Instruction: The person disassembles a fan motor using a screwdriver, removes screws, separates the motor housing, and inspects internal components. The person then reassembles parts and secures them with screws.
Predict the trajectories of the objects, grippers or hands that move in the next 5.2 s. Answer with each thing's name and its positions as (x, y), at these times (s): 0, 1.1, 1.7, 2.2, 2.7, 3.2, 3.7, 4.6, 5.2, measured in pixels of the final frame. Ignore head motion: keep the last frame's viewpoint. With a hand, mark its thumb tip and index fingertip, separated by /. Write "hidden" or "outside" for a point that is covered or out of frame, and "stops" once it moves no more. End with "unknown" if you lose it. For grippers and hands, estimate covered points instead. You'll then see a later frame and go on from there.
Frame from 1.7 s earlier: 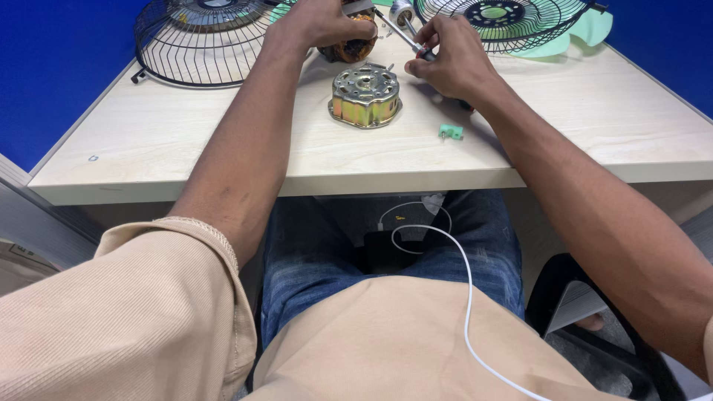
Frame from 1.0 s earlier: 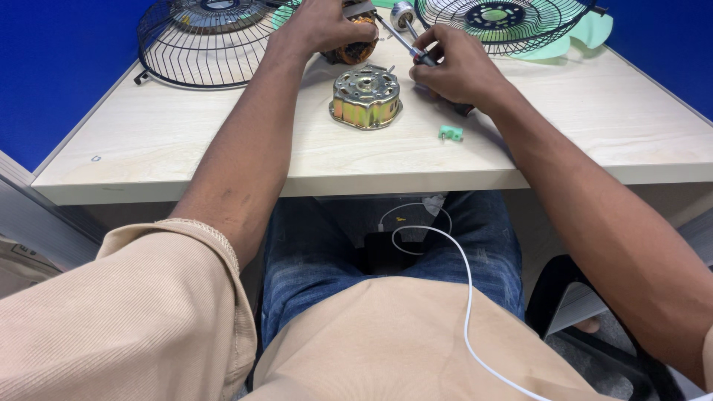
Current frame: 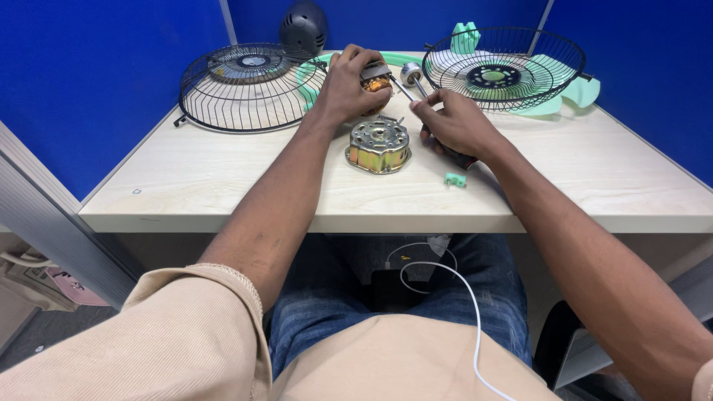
right hand: (417, 109)/(428, 113) (417, 117)/(421, 122) (415, 117)/(421, 127) (417, 104)/(414, 127) (420, 109)/(422, 122) (421, 109)/(423, 123) (414, 120)/(439, 119) (436, 123)/(434, 114) (425, 107)/(423, 127)

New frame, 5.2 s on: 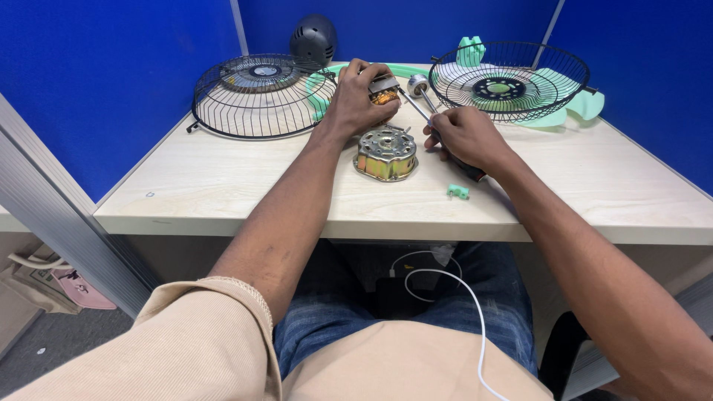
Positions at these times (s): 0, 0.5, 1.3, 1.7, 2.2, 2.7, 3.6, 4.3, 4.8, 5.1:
red and black screwdriver: (446, 143) (440, 130) (444, 140) (440, 128) (449, 144) (448, 145) (444, 146) (446, 144) (443, 151) (432, 152)
right hand: (431, 118)/(429, 137) (418, 138)/(443, 125) (430, 118)/(433, 124) (422, 139)/(438, 118) (430, 114)/(426, 121) (421, 137)/(432, 113) (422, 127)/(421, 113) (423, 122)/(424, 119) (423, 131)/(417, 125) (413, 122)/(401, 129)

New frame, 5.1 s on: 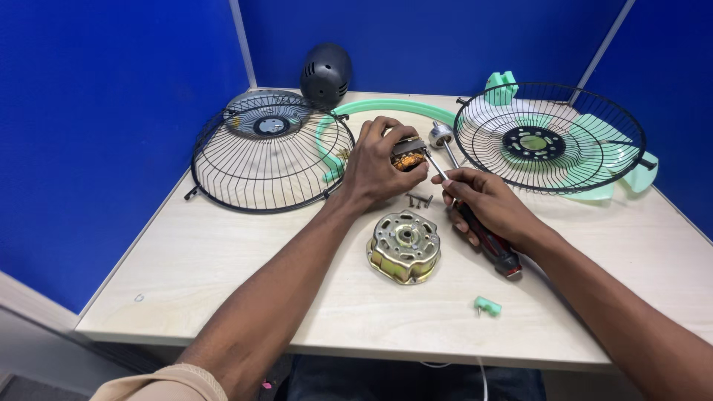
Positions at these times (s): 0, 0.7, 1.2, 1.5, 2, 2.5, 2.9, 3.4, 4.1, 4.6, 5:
red and black screwdriver: (472, 221) (475, 214) (467, 200) (469, 189) (469, 185) (471, 180) (458, 164) (452, 157) (451, 163) (457, 157) (445, 169)
copper-wound motor stator: (408, 156) (400, 162) (389, 161) (391, 143) (403, 140) (408, 139) (403, 133) (397, 132) stops
brass cup-shaped motor housing: hidden hidden (366, 157) (383, 114) (384, 128) (387, 127) (380, 121) (374, 122) stops
left hand: (423, 170)/(412, 137) (416, 171)/(400, 140) (406, 121)/(399, 127) (405, 102)/(398, 114) (417, 113)/(423, 118) (424, 113)/(425, 119) (411, 103)/(411, 108) (399, 102)/(399, 104) (401, 101)/(397, 109) stops
right hand: (451, 185)/(436, 188) (443, 171)/(423, 185) (436, 160)/(415, 176) (438, 150)/(419, 165) (444, 148)/(427, 162) (447, 142)/(431, 157) (434, 121)/(420, 137) (431, 117)/(413, 128) (420, 129)/(423, 136) (430, 111)/(413, 133) (422, 129)/(424, 139)

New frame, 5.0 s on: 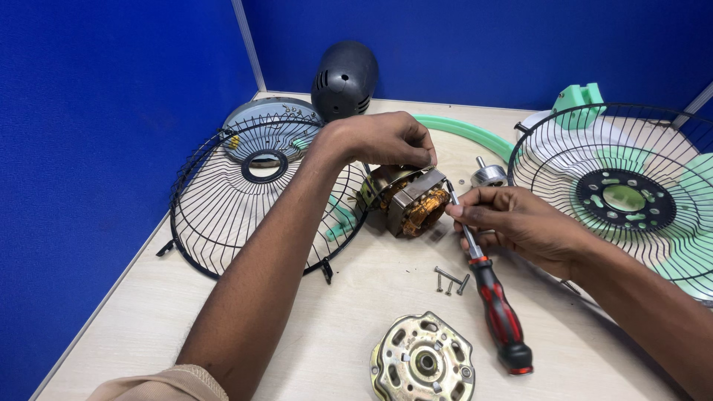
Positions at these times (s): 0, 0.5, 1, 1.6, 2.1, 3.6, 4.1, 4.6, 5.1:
red and black screwdriver: (488, 281) (502, 271) (504, 275) (512, 272) (508, 276) (516, 266) (517, 265) (517, 281) (517, 279)
left hand: (431, 159)/(425, 162) (432, 160)/(427, 160) (431, 159)/(425, 160) (434, 162)/(428, 163) (432, 164)/(430, 163) (432, 161)/(431, 164) (429, 159)/(431, 150) (432, 167)/(426, 160) (430, 185)/(424, 172)
right hand: (455, 210)/(458, 220) (461, 191)/(446, 216) (465, 195)/(447, 216) (462, 208)/(461, 219) (468, 192)/(460, 213) (472, 195)/(460, 206) (475, 198)/(462, 201) (463, 225)/(464, 209) (448, 189)/(452, 184)

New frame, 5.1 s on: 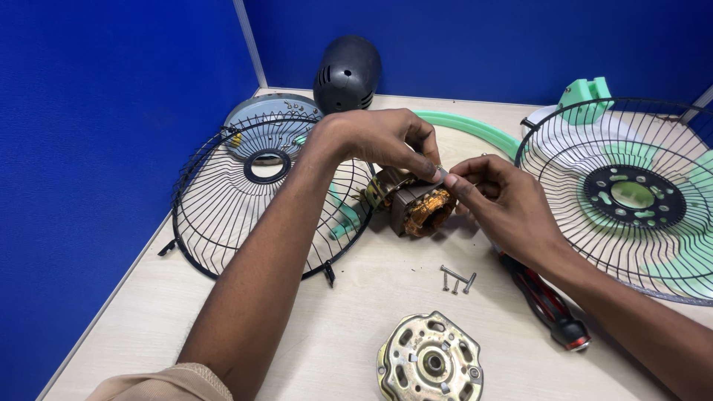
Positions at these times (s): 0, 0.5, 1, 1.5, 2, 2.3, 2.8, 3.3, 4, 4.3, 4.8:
copper-wound motor stator: (422, 207) (422, 202) (422, 202) (419, 204) (431, 212) (448, 208) (469, 183) (454, 151) (452, 156) (456, 157) (466, 146)
brass cup-shaped motor housing: (385, 188) (385, 189) (388, 185) (407, 168) (407, 172) stops
long motor screw: (448, 179) (450, 179) (463, 189) (471, 199) (483, 212) stops
left hand: (434, 181)/(427, 168) (454, 164)/(424, 171) (437, 177)/(422, 156) (434, 140)/(437, 119) (406, 151)/(415, 121) (442, 132)/(444, 120) (442, 202)/(474, 148) (438, 177)/(458, 118) (435, 147)/(449, 133) (441, 153)/(461, 117) (441, 128)/(459, 77)
right hand: (452, 185)/(456, 180) (447, 181)/(452, 192) (469, 195)/(482, 204) (436, 207)/(432, 169) (458, 225)/(452, 184) (466, 213)/(468, 179) (462, 201)/(491, 156) (491, 149)/(463, 146) (483, 160)/(481, 135) (479, 168)/(486, 126) (479, 170)/(487, 125)

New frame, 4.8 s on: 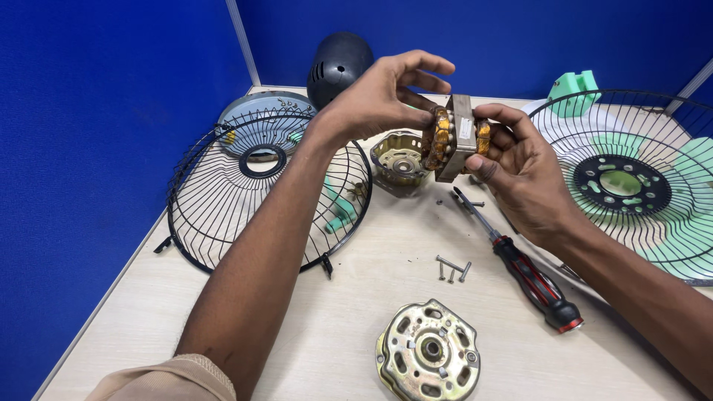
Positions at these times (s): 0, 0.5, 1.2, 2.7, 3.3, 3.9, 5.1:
copper-wound motor stator: (456, 138) (446, 135) (456, 129) (482, 100) (486, 88) (500, 90) (478, 127)
left hand: (430, 120)/(447, 70) (422, 115)/(439, 93) (438, 110)/(451, 90) (463, 133)/(479, 31) (502, 115)/(481, 44) (479, 119)/(481, 45) (465, 104)/(471, 88)
right hand: (468, 161)/(475, 116) (467, 173)/(478, 135) (451, 170)/(482, 153) (485, 133)/(536, 105) (503, 122)/(499, 103) (516, 134)/(497, 107) (499, 159)/(493, 139)

